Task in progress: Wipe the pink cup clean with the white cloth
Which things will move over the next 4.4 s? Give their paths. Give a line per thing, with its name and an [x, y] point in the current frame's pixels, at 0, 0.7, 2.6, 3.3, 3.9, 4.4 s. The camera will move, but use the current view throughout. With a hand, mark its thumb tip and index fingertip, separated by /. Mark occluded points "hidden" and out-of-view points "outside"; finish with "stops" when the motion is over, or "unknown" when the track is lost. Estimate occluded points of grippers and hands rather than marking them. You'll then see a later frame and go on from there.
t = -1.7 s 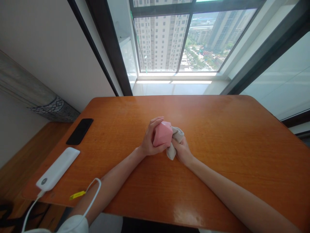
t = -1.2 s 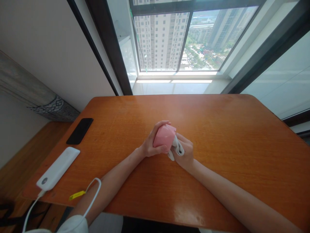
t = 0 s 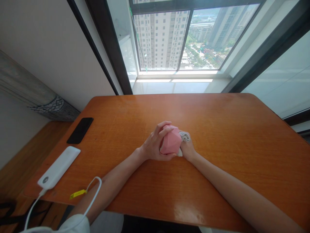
white cloth: [184, 139] [182, 142] hidden [181, 146] [187, 145] [185, 146]
left hand: [176, 160]/[173, 128] [172, 163]/[177, 145] [175, 162]/[173, 132] [169, 160]/[170, 130] [178, 166]/[172, 127] [175, 167]/[173, 132]
right hand: [170, 136]/[175, 141] [166, 141]/[173, 145] unknown

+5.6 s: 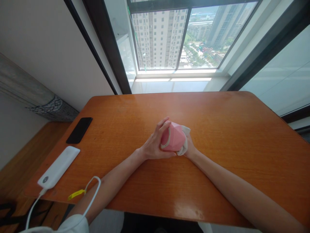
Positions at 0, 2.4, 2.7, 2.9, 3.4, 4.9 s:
white cloth: [186, 142] hidden hidden [182, 149] [180, 142] [186, 145]
left hand: [175, 161]/[170, 123] [176, 159]/[171, 126] [175, 157]/[168, 125] [173, 156]/[167, 125] [167, 150]/[167, 126] [172, 161]/[166, 119]

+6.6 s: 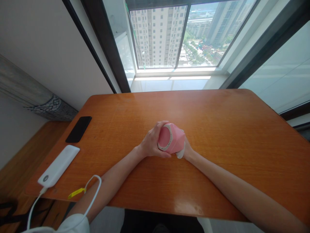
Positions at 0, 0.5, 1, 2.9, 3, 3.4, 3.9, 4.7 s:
white cloth: hidden hidden [181, 145] hidden [185, 142] [185, 139] [185, 139] [182, 137]
left hand: [171, 161]/[168, 122] [168, 157]/[167, 124] [163, 156]/[168, 127] [171, 153]/[179, 143] [170, 152]/[178, 144] [174, 153]/[173, 128] [173, 156]/[171, 128] [174, 146]/[164, 122]

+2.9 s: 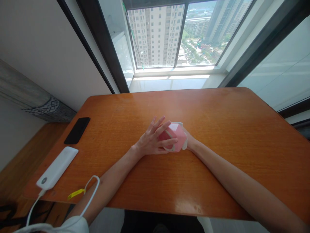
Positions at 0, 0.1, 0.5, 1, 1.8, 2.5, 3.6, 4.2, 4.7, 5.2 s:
pink faceted cup: [173, 137] [172, 139] [171, 137] [171, 136] [168, 133] [163, 135] [162, 134] [168, 139] [168, 140] [164, 142]
white cloth: hidden [184, 141] [183, 139] [184, 138] [181, 136] [176, 136] [177, 139] [182, 133] [179, 132] [179, 141]
left hand: [170, 153]/[177, 143] [169, 152]/[176, 144] [173, 153]/[171, 128] [172, 156]/[169, 127] [173, 146]/[163, 122] [159, 127]/[163, 127] [165, 144]/[166, 120] [169, 151]/[171, 141] [169, 154]/[169, 144] [164, 140]/[169, 127]

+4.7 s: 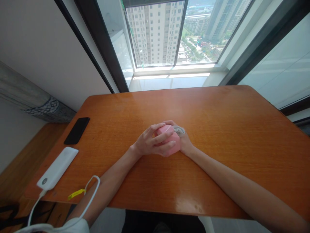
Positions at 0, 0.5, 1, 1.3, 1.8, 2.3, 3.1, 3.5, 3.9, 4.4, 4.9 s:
pink faceted cup: [169, 140] [164, 141] [171, 134] [170, 136] [164, 139] [168, 138] [163, 140] [169, 141] [168, 143] [162, 142] [172, 135]
white cloth: [179, 131] [179, 140] [182, 127] [180, 129] [178, 139] [180, 131] [175, 143] [180, 133] [179, 133] [175, 144] [181, 128]
left hand: [170, 154]/[170, 144] [164, 140]/[169, 127] [175, 159]/[169, 125] [173, 152]/[171, 126] [163, 134]/[169, 121] [172, 155]/[172, 133] [162, 132]/[169, 125] [172, 161]/[173, 140] [170, 162]/[173, 149] [162, 133]/[169, 129] [175, 158]/[170, 127]
right hand: [166, 133]/[164, 126] [167, 137]/[171, 121] [168, 128]/[167, 129] [167, 131]/[166, 122] [169, 134]/[177, 117] [168, 130]/[164, 120] [167, 137]/[168, 130] [165, 133]/[163, 120] [164, 135]/[163, 126] [167, 139]/[165, 132] [166, 130]/[166, 130]

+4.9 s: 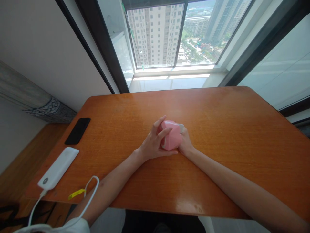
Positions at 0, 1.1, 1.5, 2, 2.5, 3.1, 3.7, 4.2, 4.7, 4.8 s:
pink faceted cup: [171, 135] [167, 138] [163, 137] [164, 137] [169, 136] [161, 143] [168, 139] [164, 138] [168, 141] [167, 139]
white cloth: [181, 128] [180, 129] [178, 136] [176, 139] [177, 126] [171, 144] [178, 131] [176, 137] [174, 128] [176, 126]
left hand: [175, 158]/[170, 127] [171, 155]/[172, 138] [165, 145]/[165, 123] [164, 137]/[167, 122] [170, 152]/[172, 143] [161, 130]/[172, 125] [174, 157]/[170, 130] [161, 132]/[169, 127] [170, 152]/[172, 146] [169, 150]/[169, 145]
right hand: [166, 130]/[166, 131] [168, 130]/[164, 121] [168, 133]/[172, 118] [167, 135]/[167, 125] [169, 125]/[161, 122] [165, 140]/[162, 129] [163, 132]/[165, 131] [168, 135]/[168, 130] [166, 131]/[162, 129] [166, 128]/[164, 129]

